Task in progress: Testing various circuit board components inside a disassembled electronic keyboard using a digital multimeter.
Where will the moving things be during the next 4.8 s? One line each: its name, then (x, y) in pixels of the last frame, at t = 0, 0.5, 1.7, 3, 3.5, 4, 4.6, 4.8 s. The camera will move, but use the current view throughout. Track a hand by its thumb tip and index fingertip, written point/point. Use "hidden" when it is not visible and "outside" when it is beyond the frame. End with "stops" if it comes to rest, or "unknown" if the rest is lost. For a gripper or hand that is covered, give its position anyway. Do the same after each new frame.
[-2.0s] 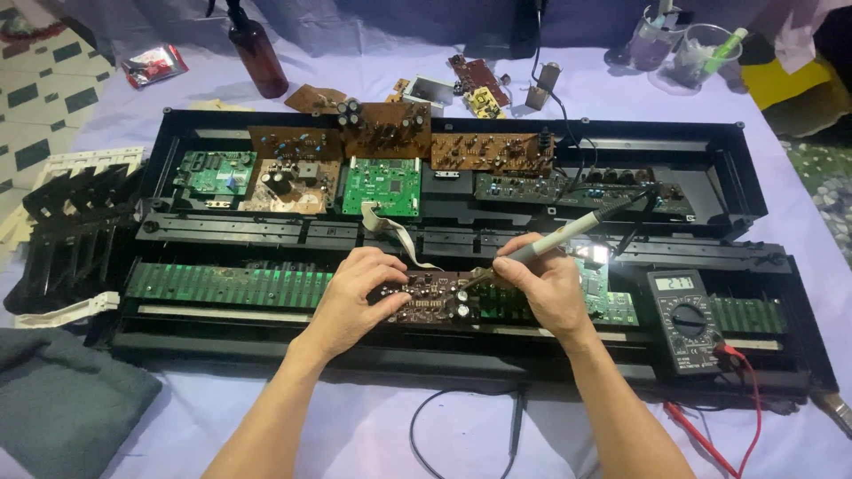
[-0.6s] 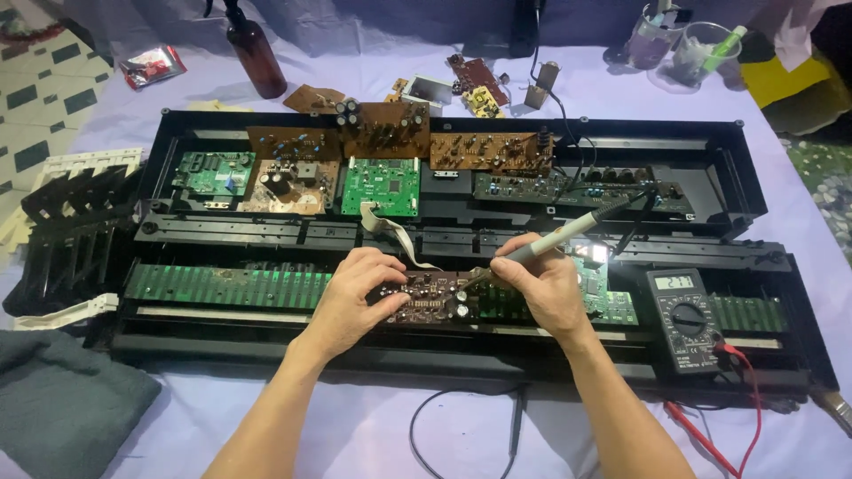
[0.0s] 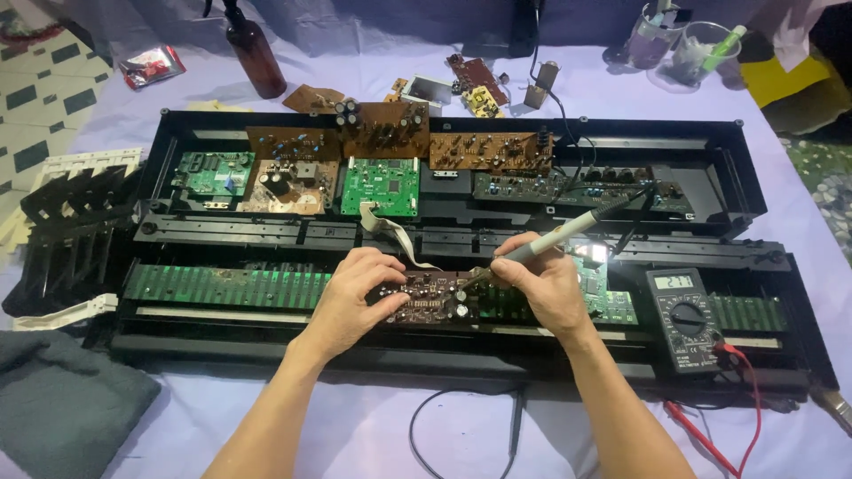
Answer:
grey-handled soldering iron: (549, 241) (553, 238) (779, 302) (821, 316) stops
red multimeter probe: (692, 430) (692, 430) (692, 430) (691, 422) (647, 284) (598, 305) (541, 277) (413, 357)
black multimeter probe: (516, 419) (516, 419) (516, 419) (520, 434) (441, 336) (452, 333) (526, 366) (476, 318)
left hand: (407, 297)/(405, 283) (407, 296)/(405, 283) (399, 312)/(395, 299) (506, 440)/(519, 444) (441, 341)/(461, 339) (459, 346)/(485, 342) (579, 373)/(572, 370) (526, 321)/(528, 328)
right hand: (490, 262)/(493, 254) (502, 255)/(502, 251) (781, 325)/(787, 316) (699, 441)/(697, 397) (635, 286)/(634, 265) (581, 333)/(571, 297) (595, 351)/(583, 309) (594, 392)/(588, 382)

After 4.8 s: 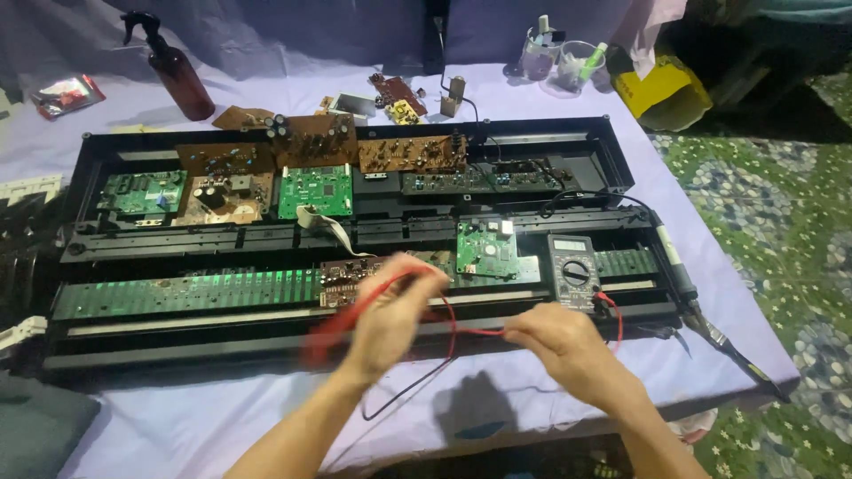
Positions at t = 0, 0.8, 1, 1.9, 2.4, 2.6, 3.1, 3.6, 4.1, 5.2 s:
red multimeter probe: (349, 319) (373, 267) (379, 271) (460, 320) (489, 241) (488, 242) (489, 242) (509, 221) (499, 218) (512, 215)
black multimeter probe: (403, 283) (374, 277) (382, 283) (459, 380) (341, 263) (334, 272) (336, 270) (374, 256) (431, 270) (449, 285)
left hand: (443, 277)/(446, 284) (413, 273)/(412, 293) (428, 278)/(428, 301) (501, 398)/(479, 406) (326, 237)/(372, 251) (295, 236)/(350, 250) (288, 235)/(345, 263) (379, 264)/(374, 263) (444, 277)/(445, 270) (462, 302)/(469, 289)
right hand: (509, 336)/(505, 329) (590, 306)/(607, 282) (572, 299)/(600, 275) (452, 322)/(443, 305) (485, 230)/(466, 235) (490, 232)/(471, 235) (493, 233)/(473, 235) (510, 217)/(492, 215) (490, 213)/(485, 211) (508, 212)/(498, 207)

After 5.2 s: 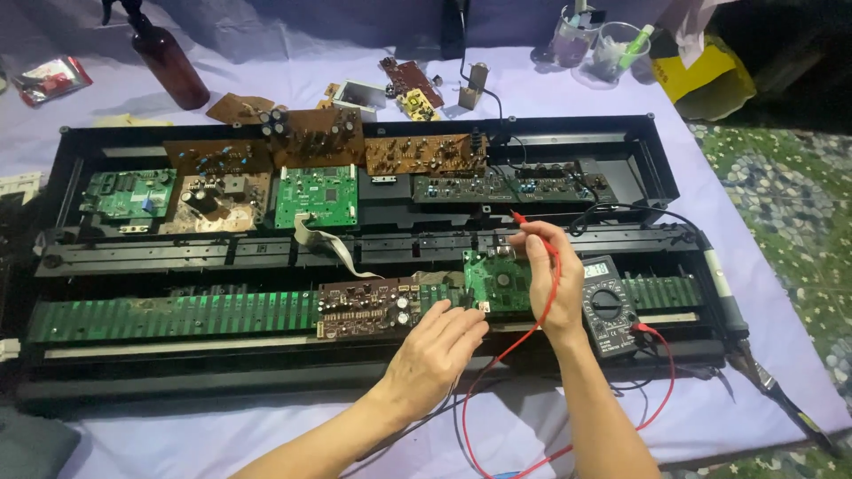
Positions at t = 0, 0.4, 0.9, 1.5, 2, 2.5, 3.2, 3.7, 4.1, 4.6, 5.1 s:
red multimeter probe: (534, 232) (541, 232) (530, 283) (526, 286) (525, 292) (523, 295) (509, 285) (508, 287) (516, 286) (524, 284) (527, 282)
black multimeter probe: (462, 319) (457, 311) (461, 303) (452, 285) (459, 288) (460, 291) (455, 279) stops
left hand: (476, 340)/(484, 326) (471, 331)/(478, 306) (475, 315)/(482, 301) (456, 300)/(468, 286) (453, 303)/(462, 294) (455, 306)/(461, 299) (453, 298)/(463, 284) stops
right hand: (533, 238)/(521, 229) (560, 245)/(540, 234) (524, 278)/(520, 275) (516, 284)/(515, 279) (517, 287)/(512, 282) (512, 288)/(506, 284) (500, 288)/(495, 271) (501, 292)/(492, 273) (506, 288)/(501, 272) (512, 283)/(511, 271) (515, 281)/(511, 270)

